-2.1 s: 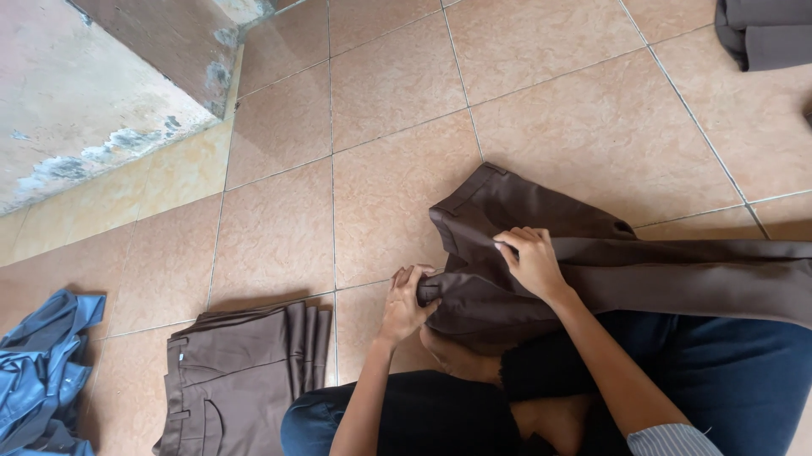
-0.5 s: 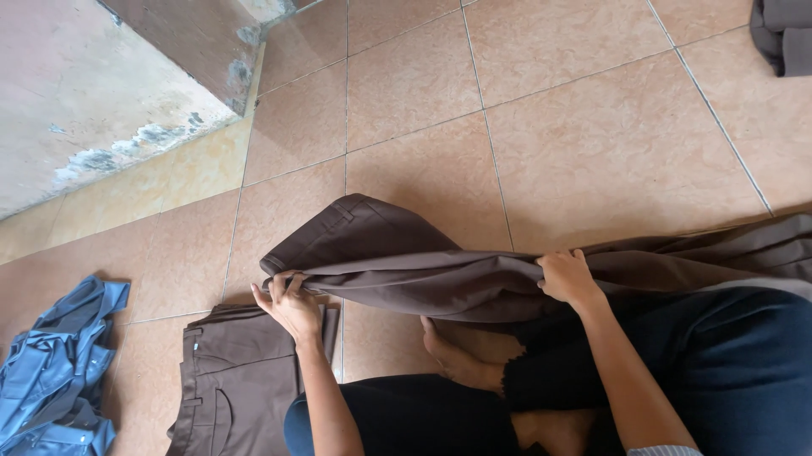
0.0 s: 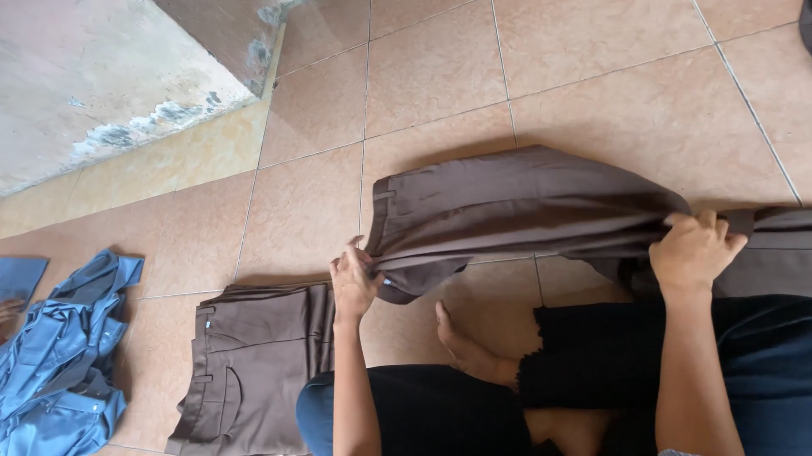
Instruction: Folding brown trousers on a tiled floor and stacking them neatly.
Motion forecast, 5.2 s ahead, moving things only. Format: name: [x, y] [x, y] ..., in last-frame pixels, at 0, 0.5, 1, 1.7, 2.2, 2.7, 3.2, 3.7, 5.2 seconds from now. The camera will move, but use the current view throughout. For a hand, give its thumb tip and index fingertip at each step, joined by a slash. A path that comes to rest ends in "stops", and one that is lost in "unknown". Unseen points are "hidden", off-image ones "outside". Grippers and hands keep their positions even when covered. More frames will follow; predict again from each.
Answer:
brown trousers: [596, 215] [595, 222] [572, 209] [271, 263] [267, 275] [399, 252] [502, 257] [494, 267] [511, 255]
left hand: [377, 274]/[356, 249] [410, 283]/[404, 251] [372, 271]/[373, 241] unknown
right hand: [673, 240]/[678, 211] [629, 253]/[626, 246] [627, 194]/[628, 194] [503, 250]/[505, 251] [535, 248]/[540, 230] [804, 184]/[808, 169] [551, 253]/[553, 208] [552, 240]/[556, 233] [607, 265]/[605, 227]

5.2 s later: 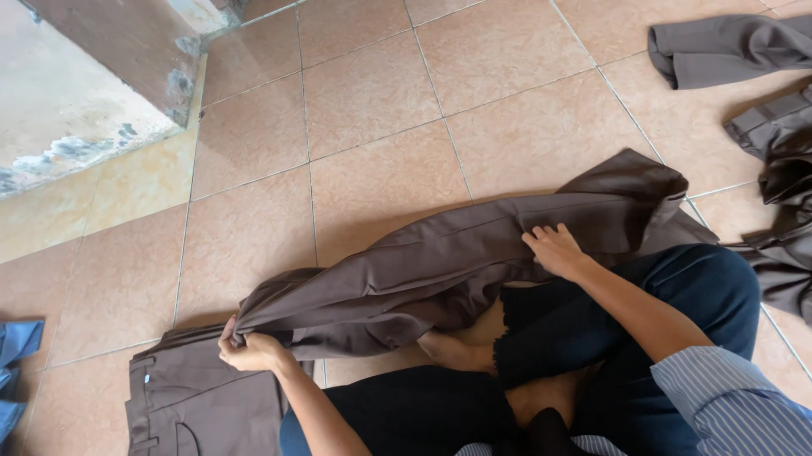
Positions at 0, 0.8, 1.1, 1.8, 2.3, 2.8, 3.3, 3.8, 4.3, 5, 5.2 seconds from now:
brown trousers: [457, 260] [461, 261] [451, 259] [479, 165] [438, 166] [449, 208] [449, 217] [465, 218] [467, 211] stops
left hand: [246, 335]/[240, 318] [247, 332]/[240, 314] [241, 334]/[232, 316] [167, 217]/[166, 206] [250, 280]/[245, 273] [372, 293]/[348, 283] [382, 292]/[350, 287] stops
right hand: [539, 259]/[533, 226] [561, 249]/[556, 220] [563, 201]/[562, 192] outside [628, 151]/[627, 140] [641, 154]/[650, 156] [663, 144]/[670, 140] [673, 139]/[699, 133] [668, 136]/[673, 142] [645, 166]/[691, 141] [654, 159]/[680, 146]

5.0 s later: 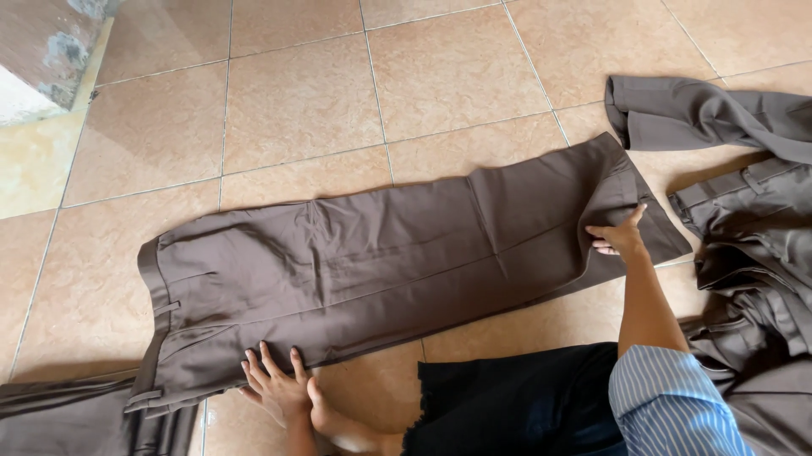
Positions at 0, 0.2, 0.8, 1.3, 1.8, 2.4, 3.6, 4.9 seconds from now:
left hand: [298, 353]/[261, 344] [297, 352]/[261, 344] [301, 351]/[264, 346] [303, 352]/[265, 346] [302, 347]/[264, 342] [306, 332]/[279, 326] [387, 334]/[363, 307] [350, 276]/[318, 249]
right hand: [592, 229]/[637, 209] [602, 223]/[626, 212] [548, 207]/[568, 177] [522, 227]/[529, 199] [442, 308]/[431, 280] [501, 263]/[500, 236] [507, 266]/[508, 237] [587, 213]/[602, 196]

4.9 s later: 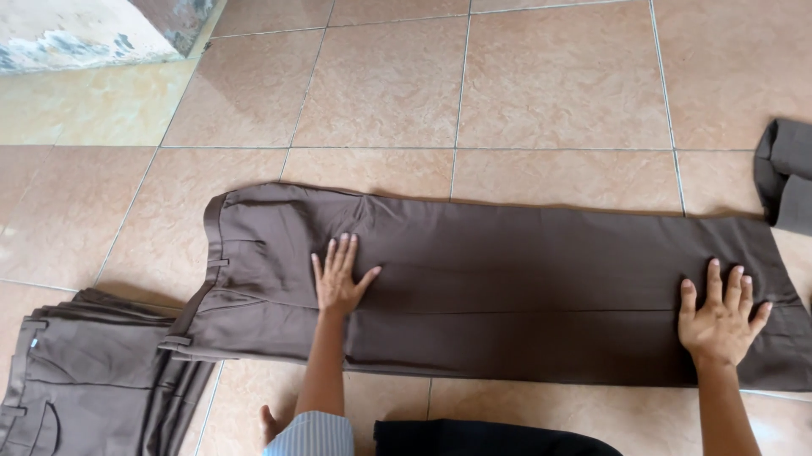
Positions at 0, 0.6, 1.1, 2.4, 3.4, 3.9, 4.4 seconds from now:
brown trousers: [476, 289] [476, 289] [476, 289] [476, 289] [453, 289] stops
left hand: [383, 273]/[358, 238] [417, 243]/[399, 208] [413, 221]/[362, 212] [486, 321]/[470, 277] [484, 317]/[469, 278] stops
right hand: [686, 283]/[718, 266] [687, 284]/[719, 266] [684, 284]/[717, 264] [686, 284]/[719, 264] [788, 289]/[793, 281] [666, 332]/[692, 304] [760, 344]/[772, 340]

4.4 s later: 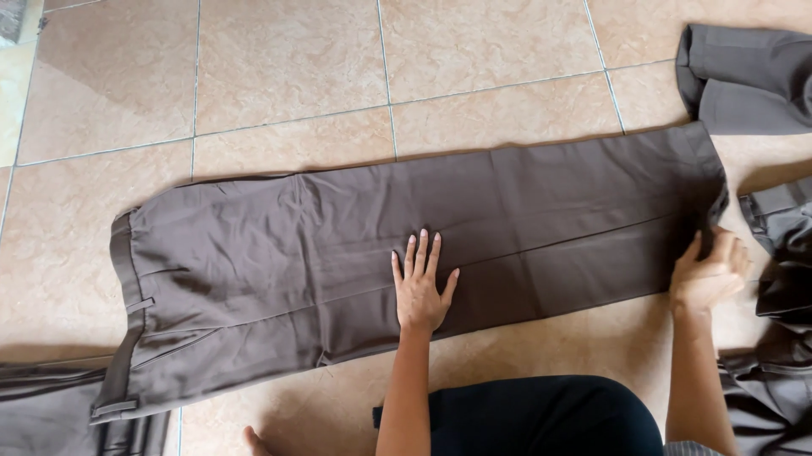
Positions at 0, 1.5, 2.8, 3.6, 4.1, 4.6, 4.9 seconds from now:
brown trousers: [419, 253] [418, 251] [424, 250] [324, 274] [329, 249] [320, 249] [330, 260]
right hand: [701, 241]/[713, 236] [633, 211]/[664, 182] [728, 231]/[753, 227] [419, 249]/[416, 227] [420, 264]/[417, 249] [485, 232]/[507, 217] [499, 212]/[501, 201]

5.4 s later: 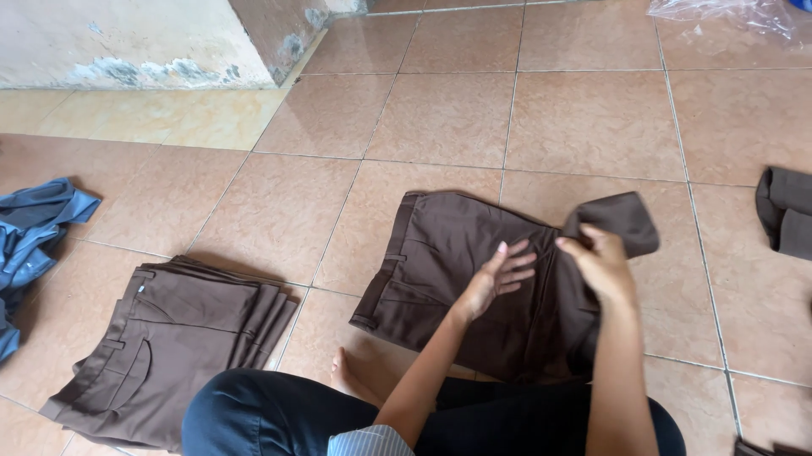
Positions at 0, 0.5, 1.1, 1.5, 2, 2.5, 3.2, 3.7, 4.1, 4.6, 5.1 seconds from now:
brown trousers: [507, 285] [465, 277] [451, 277] [465, 286] [480, 286] [495, 239] [493, 289] [484, 281] [489, 286] [498, 301] [367, 259]
left hand: [507, 251]/[528, 250] [455, 240]/[441, 230] [382, 265]/[368, 268] [397, 261]/[391, 263] [421, 259]/[412, 261] [407, 264]/[409, 246] [421, 277]/[409, 283] [433, 281]/[399, 264] [432, 283]/[402, 274] [443, 271]/[435, 273] [315, 213]/[304, 199]
right hand: [567, 242]/[582, 228] [437, 276]/[447, 250] [517, 272]/[536, 272] [537, 288]/[552, 278] [538, 264]/[550, 259] [613, 254]/[598, 242] [565, 286]/[573, 275] [497, 283]/[498, 260] [547, 273]/[573, 265] [554, 278]/[572, 267] [437, 251]/[458, 236]

